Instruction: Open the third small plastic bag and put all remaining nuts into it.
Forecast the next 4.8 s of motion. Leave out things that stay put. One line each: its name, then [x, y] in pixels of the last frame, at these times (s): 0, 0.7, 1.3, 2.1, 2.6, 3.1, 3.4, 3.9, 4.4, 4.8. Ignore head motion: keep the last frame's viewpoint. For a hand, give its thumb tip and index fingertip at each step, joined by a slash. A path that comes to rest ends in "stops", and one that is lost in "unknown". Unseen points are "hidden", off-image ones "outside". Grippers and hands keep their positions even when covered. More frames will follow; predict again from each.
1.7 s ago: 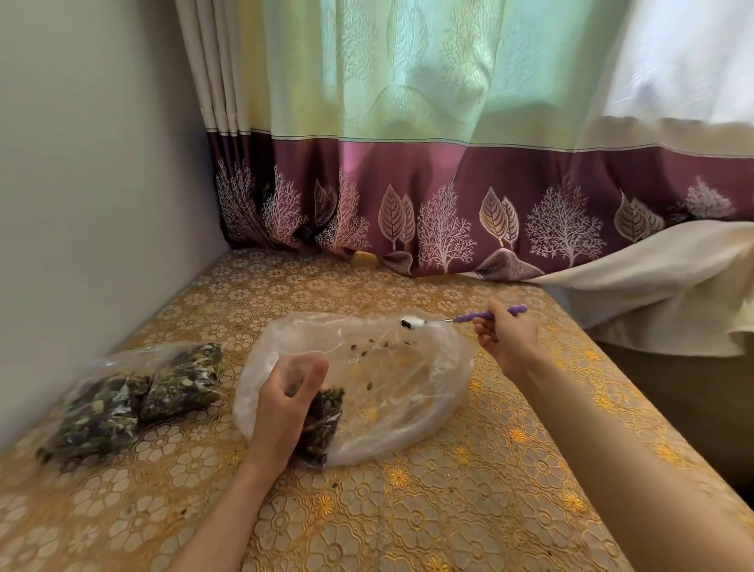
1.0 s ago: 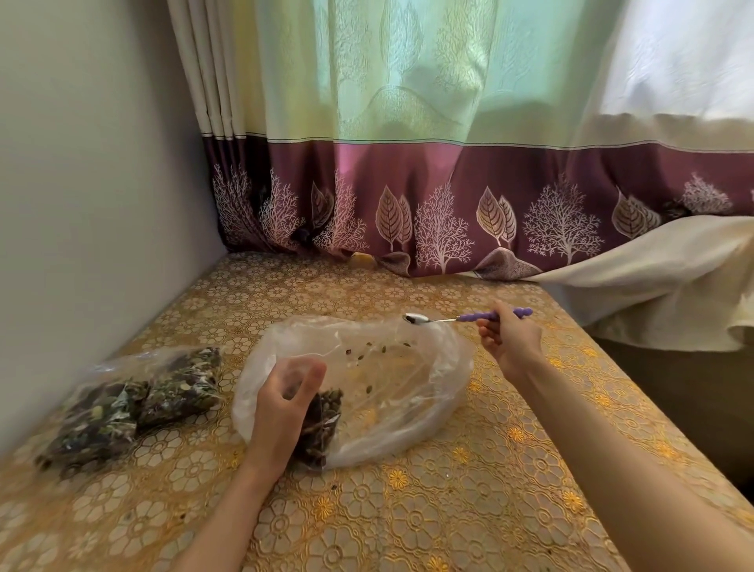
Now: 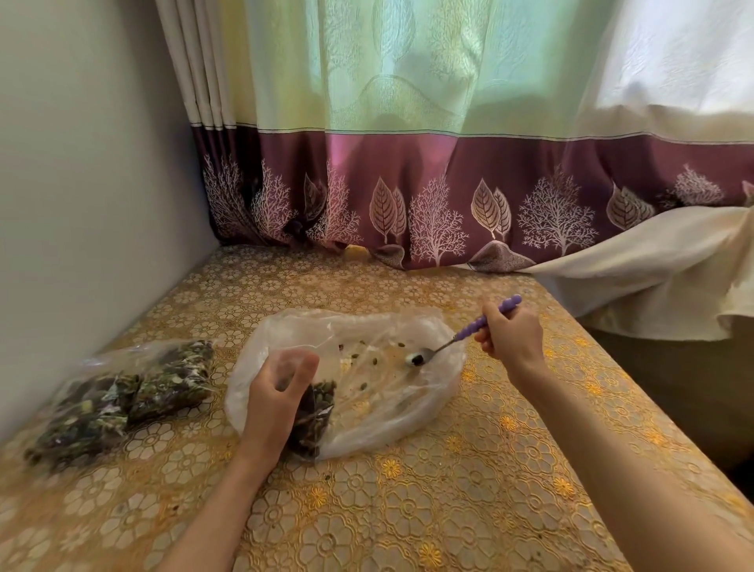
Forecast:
purple-handled metal spoon: [464, 333] [444, 344] [416, 372] [415, 345] [410, 334] [413, 310] [371, 303] [399, 315] [395, 341] [391, 329]
right hand: [486, 305]/[473, 328] [471, 333]/[460, 342] [440, 354]/[421, 374] [437, 330]/[422, 343] [426, 323]/[417, 333] [441, 294]/[418, 310] [399, 282]/[382, 298] [428, 295]/[407, 313] [415, 327]/[397, 343] [407, 317]/[394, 330]

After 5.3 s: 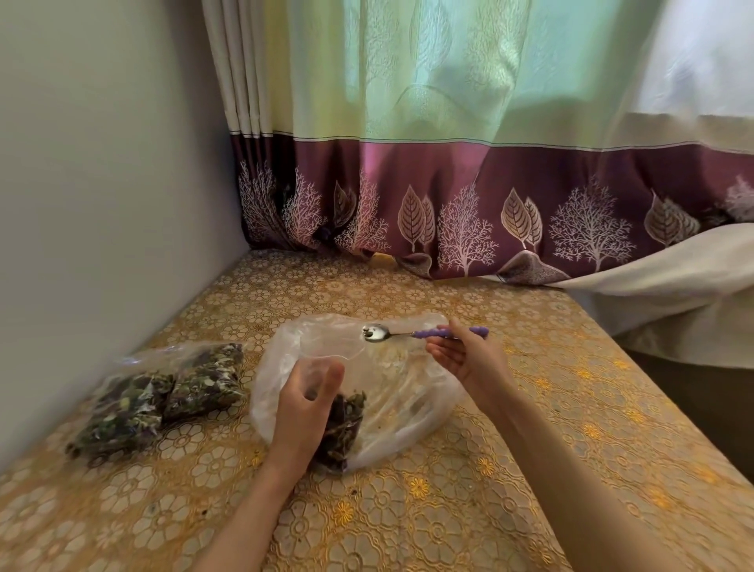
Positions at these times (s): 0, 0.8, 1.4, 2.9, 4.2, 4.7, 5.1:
purple-handled metal spoon: [424, 334] [423, 305] [468, 358] [446, 367] [424, 348] [388, 372] [355, 375]
small zip bag of nuts: [336, 409] [336, 411] [335, 412] [336, 413] [291, 367] [257, 402] [256, 401]
left hand: [341, 370]/[344, 360] [347, 379]/[343, 359] [348, 373]/[345, 359] [346, 376]/[345, 359] [301, 332]/[304, 323] [255, 363]/[263, 356] [256, 363]/[258, 354]
right hand: [448, 317]/[432, 332] [455, 295]/[435, 299] [486, 331]/[477, 341] [470, 342]/[458, 360] [457, 316]/[440, 341] [409, 335]/[391, 372] [375, 342]/[356, 380]

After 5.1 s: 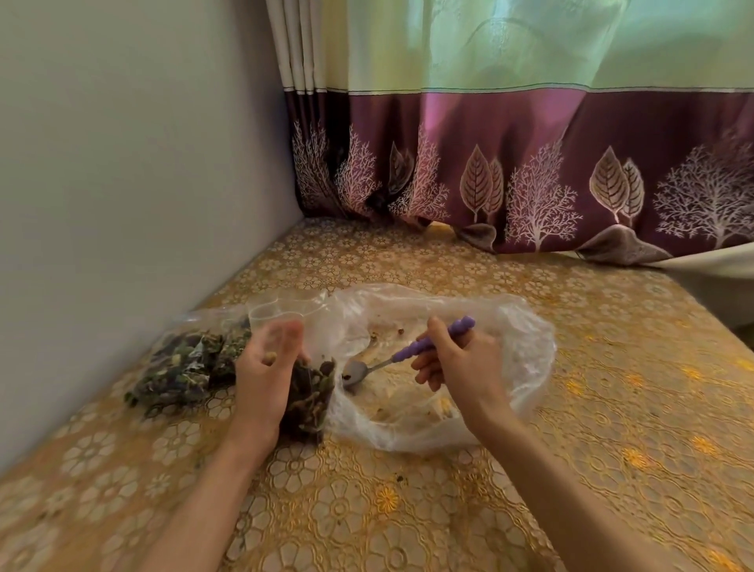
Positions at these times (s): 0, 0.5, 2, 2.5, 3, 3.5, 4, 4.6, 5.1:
purple-handled metal spoon: [406, 351] [431, 344] [441, 326] [425, 331] [423, 335] [437, 280] [384, 291] [452, 312] [418, 335]
small zip bag of nuts: [298, 370] [305, 372] [314, 376] stops
left hand: [297, 330]/[303, 321] [307, 331]/[315, 326] [334, 343]/[330, 327] [332, 344]/[330, 329] [331, 343]/[329, 326] [330, 345]/[328, 328] stops
right hand: [430, 316]/[407, 357] [463, 327]/[442, 341] [463, 291]/[439, 324] [453, 312]/[433, 327] [451, 317]/[427, 334] [480, 253]/[447, 283] [420, 266]/[398, 284] [470, 289]/[448, 315] [444, 307]/[415, 338]

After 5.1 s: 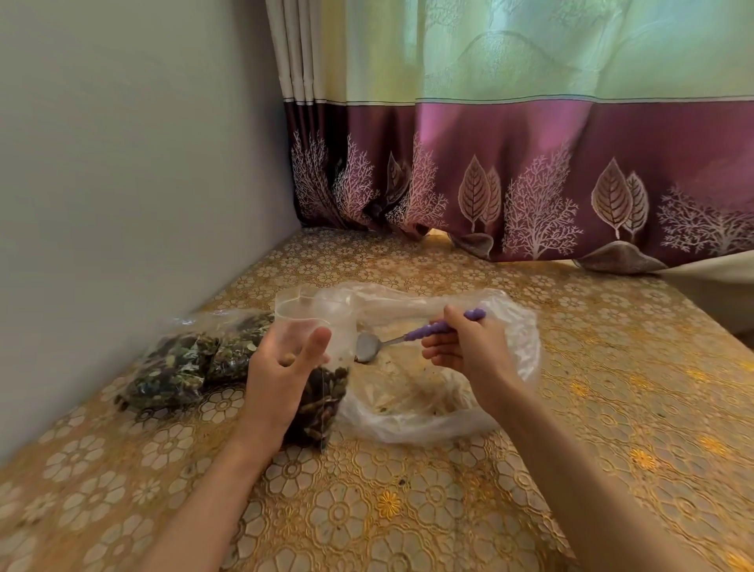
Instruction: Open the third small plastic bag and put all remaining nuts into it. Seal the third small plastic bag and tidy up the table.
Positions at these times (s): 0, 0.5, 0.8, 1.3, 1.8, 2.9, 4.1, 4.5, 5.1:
purple-handled metal spoon: [418, 334] [432, 338] [467, 355] [451, 369] [457, 359] [452, 293] [455, 372] [481, 349] [484, 339]
small zip bag of nuts: [312, 372] [314, 370] [311, 372] [310, 374] [311, 374] [270, 355] [261, 357] stops
large translucent plastic bag: [424, 363] [424, 363] [424, 363] [424, 363] [424, 363] [424, 363] [451, 363] [454, 356] [472, 350]
left hand: [325, 338]/[324, 324] [327, 335]/[326, 326] [326, 335]/[325, 324] [322, 338]/[325, 324] [324, 337]/[326, 326] [276, 304]/[286, 308] [382, 316]/[339, 264] [373, 307]/[364, 299] [411, 277]/[415, 252]
right hand: [444, 306]/[416, 336] [464, 314]/[447, 338] [497, 323]/[480, 343] [479, 334]/[463, 359] [492, 335]/[473, 356] [494, 267]/[465, 293] [495, 335]/[462, 375] [515, 323]/[484, 349] [506, 322]/[479, 336]

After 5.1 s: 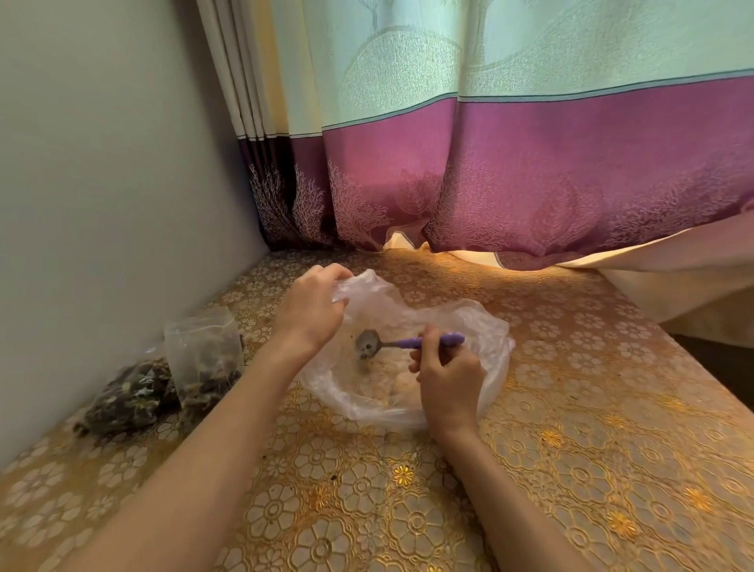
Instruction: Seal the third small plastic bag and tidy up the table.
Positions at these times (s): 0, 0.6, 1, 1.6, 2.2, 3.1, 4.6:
purple-handled metal spoon: [409, 343] [479, 303] [522, 378] [507, 292] [490, 284] [561, 324] [456, 373]
large translucent plastic bag: [403, 354] [390, 359] [381, 366] [373, 348] [366, 340] [388, 358] [405, 356]
left hand: [346, 292]/[349, 269] [306, 310]/[292, 266] [403, 378]/[392, 334] [399, 390]/[395, 347] [394, 383]/[389, 346] [385, 344]/[388, 335] [336, 274]/[334, 264]
right hand: [426, 326]/[405, 341] [530, 286]/[496, 300] [518, 311]/[525, 330] [466, 261]/[469, 259] [452, 242]/[454, 248] [510, 266]/[525, 249] [483, 339]/[462, 369]

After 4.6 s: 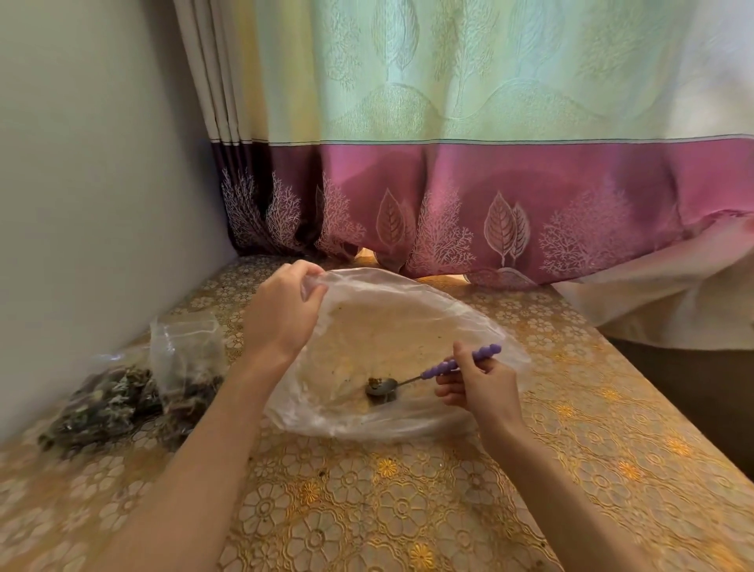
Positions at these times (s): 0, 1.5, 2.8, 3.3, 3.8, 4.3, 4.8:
purple-handled metal spoon: [432, 372] [434, 345] [221, 306] [386, 338] [386, 362] stops
small zip bag of nuts: [188, 377] [188, 377] [187, 386] [202, 386] [209, 370] [329, 383] [335, 394]
large translucent plastic bag: [389, 356] [366, 364] [369, 364] [369, 364] [369, 364] [385, 343] [390, 344]
left hand: [323, 279]/[320, 270] [299, 304]/[298, 303] [198, 405]/[174, 362] [209, 426]/[203, 371] [235, 399]/[226, 352] [344, 392]/[342, 377] [339, 362]/[327, 324]
right hand: [456, 340]/[438, 367] [468, 326]/[439, 342] [264, 297]/[248, 292] [418, 324]/[399, 338] [400, 358]/[401, 368] [410, 344]/[409, 346] [335, 403]/[342, 382]

